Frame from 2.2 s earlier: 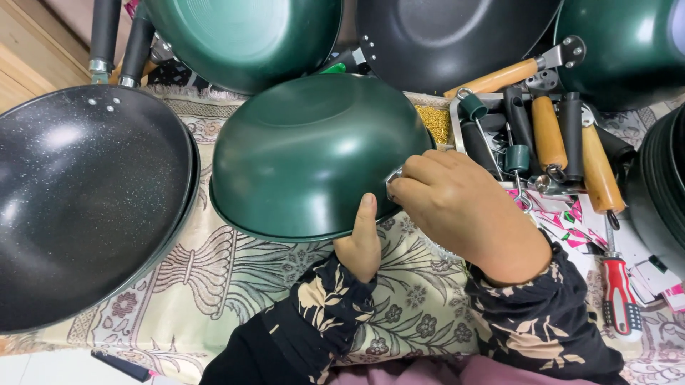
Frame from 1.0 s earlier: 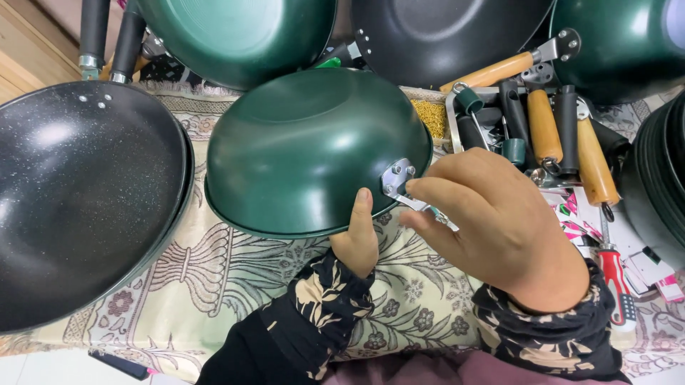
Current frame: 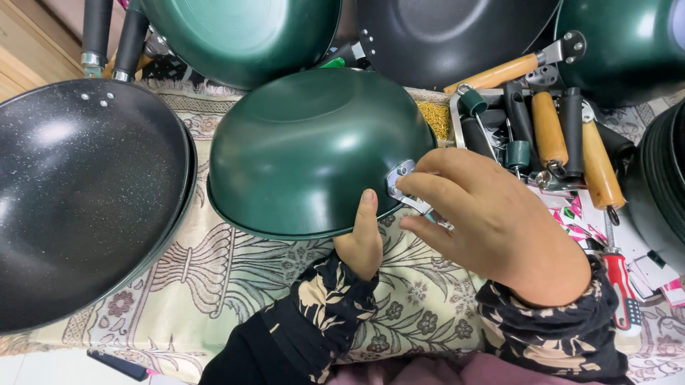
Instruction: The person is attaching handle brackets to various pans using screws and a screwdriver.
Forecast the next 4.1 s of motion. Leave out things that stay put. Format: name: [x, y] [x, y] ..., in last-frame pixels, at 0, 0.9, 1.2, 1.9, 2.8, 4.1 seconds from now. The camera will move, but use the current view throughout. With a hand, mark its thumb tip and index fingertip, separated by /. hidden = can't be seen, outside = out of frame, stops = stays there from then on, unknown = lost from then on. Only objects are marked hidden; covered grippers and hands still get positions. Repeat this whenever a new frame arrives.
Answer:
green wok with black interior and metal bracket: [319, 155] [317, 156] [317, 154] [316, 155] [308, 149] [306, 141]
left hand: [368, 195]/[358, 169] [370, 199]/[368, 184] [369, 198]/[369, 187] [369, 197]/[358, 173] [354, 201]/[351, 189] [339, 210]/[331, 198]
right hand: [405, 224]/[399, 183] [401, 198]/[396, 191] [401, 194]/[399, 190] [417, 213]/[405, 198] [450, 206]/[442, 205] [447, 194]/[432, 193]

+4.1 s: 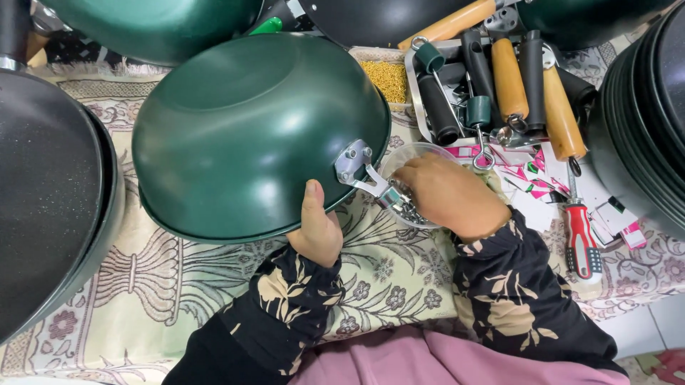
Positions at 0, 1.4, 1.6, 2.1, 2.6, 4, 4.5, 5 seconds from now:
green wok with black interior and metal bracket: [260, 137] [263, 145] [264, 150] [263, 142] [260, 142] [265, 146] [269, 149] [261, 146]
left hand: [306, 207]/[297, 195] [315, 190]/[310, 177] [315, 191]/[310, 178] [315, 193]/[312, 181] [314, 193]/[312, 181] [316, 193]/[312, 180] [316, 192]/[311, 179] [310, 195]/[307, 181]
right hand: [414, 181]/[400, 181] [413, 183]/[416, 192] [411, 187]/[415, 196] [414, 174]/[414, 180] [407, 205]/[409, 198] [415, 204]/[414, 197] [414, 205]/[415, 200] [406, 200]/[397, 185]

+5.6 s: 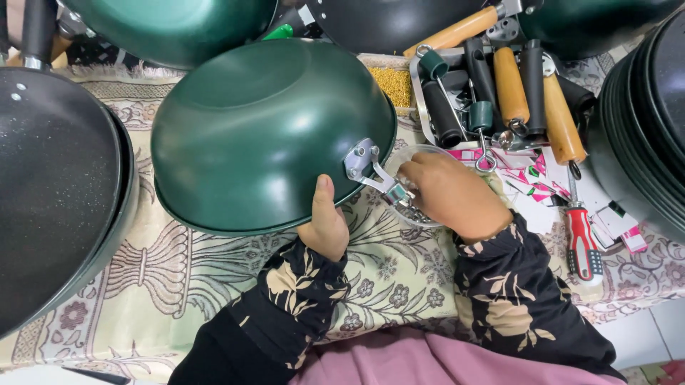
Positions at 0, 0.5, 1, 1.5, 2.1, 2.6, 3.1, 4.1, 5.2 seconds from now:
green wok with black interior and metal bracket: [272, 137] [273, 134] [277, 136] [274, 137] [259, 141] [258, 168] [280, 224] [383, 173] [301, 216]
clear plastic tub of screws: [421, 186] [421, 186] [421, 186] [424, 187] [470, 223] [541, 202] [567, 218] stops
left hand: [315, 183]/[312, 172] [313, 184]/[310, 172] [312, 185]/[309, 172] [312, 185]/[310, 172] [308, 170]/[282, 158] [295, 211]/[279, 193] [343, 280]/[316, 251] [260, 292]/[203, 273] [242, 293]/[178, 266]
right hand: [412, 192]/[406, 175] [411, 175]/[412, 178] [420, 197]/[412, 185] [414, 203]/[416, 189] [463, 260]/[457, 253] [528, 226]/[533, 214] [399, 260]/[414, 214] [498, 234]/[494, 227] [417, 255]/[407, 236]

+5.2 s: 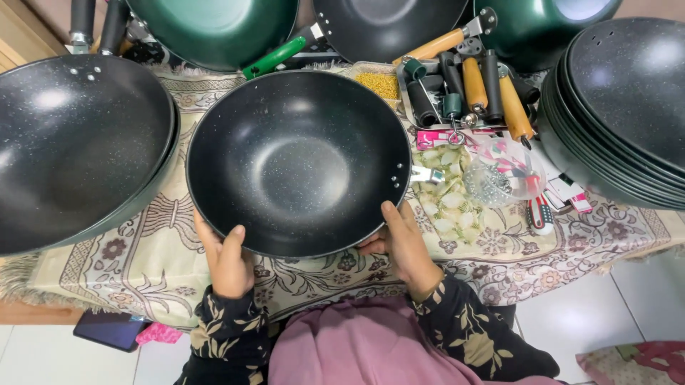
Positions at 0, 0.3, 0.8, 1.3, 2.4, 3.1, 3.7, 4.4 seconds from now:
green wok with black interior and metal bracket: [299, 165] [291, 158] [287, 150] [286, 151] [294, 166] [296, 176] [306, 184] [340, 187]
red and white screwdriver: [535, 199] [535, 199] [535, 199] [530, 206] [568, 221] [425, 216] [384, 138] [315, 100]
left hand: [245, 224]/[196, 195] [231, 210]/[191, 187] [251, 239]/[209, 206] [274, 246]/[261, 229] [267, 263]/[250, 230] [292, 278]/[282, 242] [362, 293]/[370, 266] [268, 90]/[268, 87]
right hand: [390, 201]/[385, 197] [374, 206]/[372, 198] [462, 226]/[461, 206] [523, 210]/[542, 188] [558, 251]/[580, 232] [433, 256]/[442, 229] [395, 176]/[396, 146] [324, 116]/[315, 95]

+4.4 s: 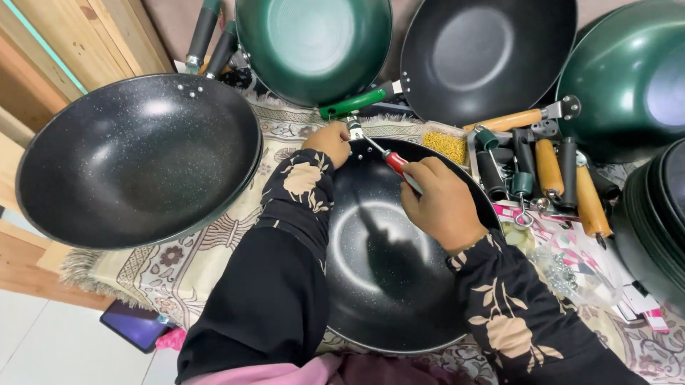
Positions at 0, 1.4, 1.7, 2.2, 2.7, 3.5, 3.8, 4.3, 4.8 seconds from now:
red and white screwdriver: [395, 163] [382, 176] [382, 177] [381, 178] [379, 175] [378, 176] [378, 175] [380, 174] [380, 169]
left hand: [346, 140]/[346, 137] [341, 148]/[347, 141] [341, 149]/[347, 141] [341, 148]/[348, 143] [341, 150]/[351, 148] stops
right hand: [406, 183]/[403, 164] [396, 197]/[390, 183] [396, 198]/[390, 183] [395, 197]/[389, 186] [395, 194]/[388, 177] [382, 192]/[391, 178] [385, 191]/[393, 174] [391, 187]/[402, 167] [393, 189]/[398, 168]

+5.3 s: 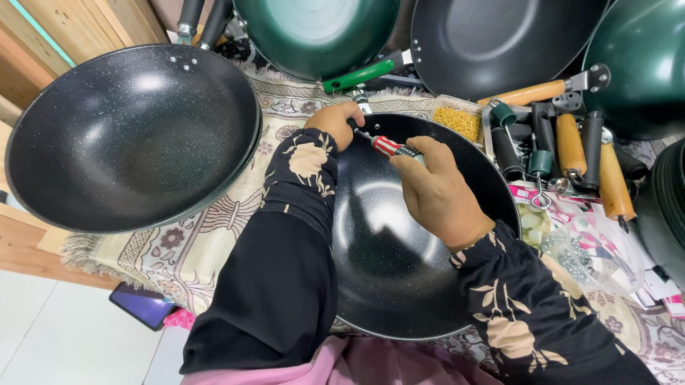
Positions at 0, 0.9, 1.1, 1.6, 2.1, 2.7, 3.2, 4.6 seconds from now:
right hand: [402, 165]/[392, 157] [406, 164]/[402, 139] [405, 164]/[397, 148] [399, 167]/[408, 140] [409, 164]/[409, 130] [401, 168]/[397, 145] [408, 168]/[404, 138] [399, 169]/[401, 145]

